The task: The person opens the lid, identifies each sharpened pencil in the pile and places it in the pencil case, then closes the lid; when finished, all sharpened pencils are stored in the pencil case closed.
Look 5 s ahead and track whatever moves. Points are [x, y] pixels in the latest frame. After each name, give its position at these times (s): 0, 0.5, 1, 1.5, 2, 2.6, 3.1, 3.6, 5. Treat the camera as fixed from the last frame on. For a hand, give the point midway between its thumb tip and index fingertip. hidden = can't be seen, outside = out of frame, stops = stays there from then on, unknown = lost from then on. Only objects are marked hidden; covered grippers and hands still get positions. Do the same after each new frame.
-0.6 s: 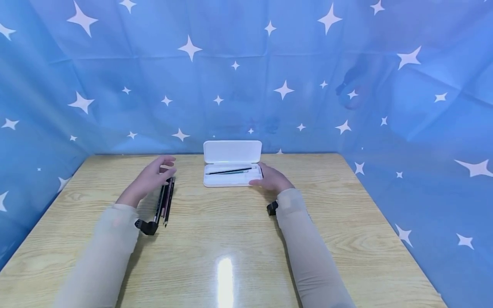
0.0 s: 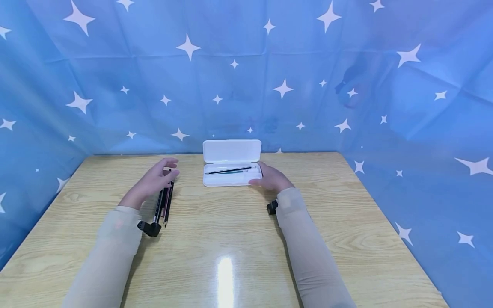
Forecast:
black pencil with eraser: [169, 201] [169, 201] [171, 201] [176, 201] [181, 202] [180, 200] [173, 186] [167, 173] [195, 144]
left hand: [184, 165] [184, 166] [185, 169] [193, 171] [192, 188] [191, 190] [186, 174] [182, 161] [203, 138]

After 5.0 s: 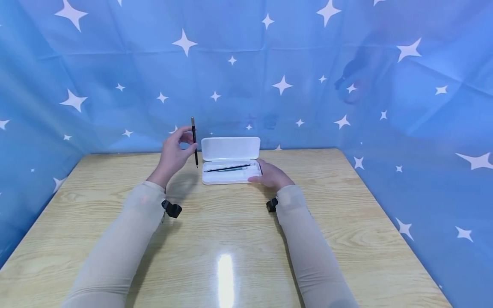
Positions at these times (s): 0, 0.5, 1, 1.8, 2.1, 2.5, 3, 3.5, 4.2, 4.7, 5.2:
black pencil with eraser: [195, 143] [207, 143] [214, 146] [223, 151] [221, 150] [220, 151] [229, 153] [233, 161] [233, 168] stops
left hand: [202, 136] [214, 138] [221, 141] [231, 146] [229, 146] [228, 143] [238, 151] [240, 161] [235, 164] [217, 159] [193, 157]

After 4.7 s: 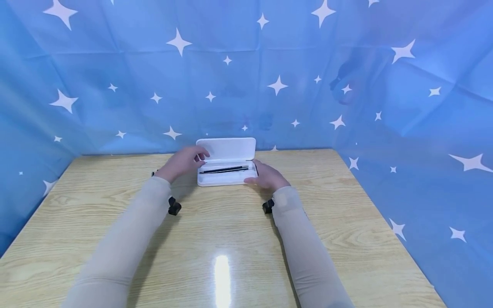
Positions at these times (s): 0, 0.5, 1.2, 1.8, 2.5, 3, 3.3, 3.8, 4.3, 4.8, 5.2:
red pencil with eraser: [161, 186] [161, 186] [161, 186] [161, 186] [155, 205] [156, 204] [159, 205] [165, 209] [162, 201] [164, 195] [167, 190]
left hand: [212, 160] [188, 158] [171, 161] [172, 165] [181, 168] [177, 179] [180, 183] [183, 185] [180, 181] [182, 174] [182, 167]

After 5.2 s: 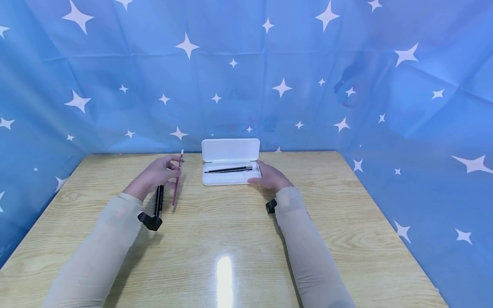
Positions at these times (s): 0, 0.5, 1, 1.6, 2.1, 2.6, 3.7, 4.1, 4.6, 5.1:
red pencil with eraser: [177, 181] [181, 171] [184, 157] [192, 146] [200, 144] [204, 147] [226, 151] [233, 155] [231, 169] [231, 169]
left hand: [188, 166] [189, 156] [190, 143] [199, 136] [206, 135] [210, 138] [235, 150] [240, 156] [234, 152] [216, 137]

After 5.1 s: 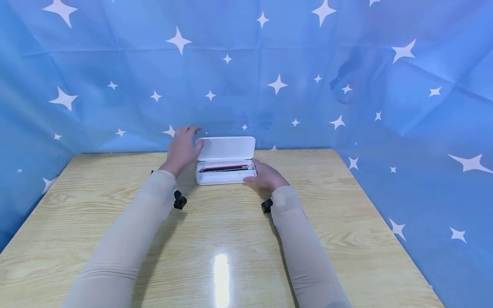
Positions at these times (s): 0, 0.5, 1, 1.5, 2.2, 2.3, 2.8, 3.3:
white pencil case with hinged lid: [226, 160] [227, 163] [226, 168] stops
left hand: [210, 135] [208, 144] [207, 154] [209, 163] [210, 167] stops
right hand: [251, 169] [251, 169] [261, 149] [257, 160] [252, 165] stops

